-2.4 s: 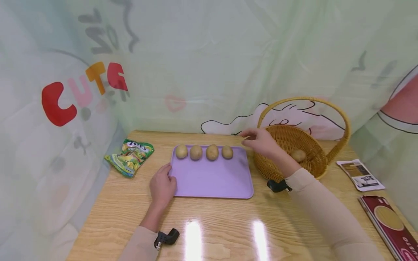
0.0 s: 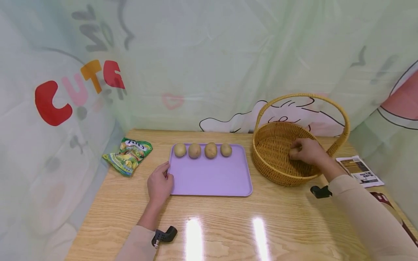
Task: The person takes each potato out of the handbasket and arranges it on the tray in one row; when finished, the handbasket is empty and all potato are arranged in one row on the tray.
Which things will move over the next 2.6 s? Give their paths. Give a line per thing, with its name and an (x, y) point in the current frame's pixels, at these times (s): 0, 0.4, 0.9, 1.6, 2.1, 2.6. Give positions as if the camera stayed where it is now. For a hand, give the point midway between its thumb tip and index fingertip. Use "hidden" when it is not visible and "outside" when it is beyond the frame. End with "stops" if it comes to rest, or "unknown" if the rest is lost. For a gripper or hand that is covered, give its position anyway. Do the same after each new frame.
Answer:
small brown potato: (295, 154) (291, 150) (278, 146) (251, 148) (236, 151) (233, 151)
right hand: (299, 152) (296, 148) (284, 146) (258, 149) (243, 151) (240, 150)

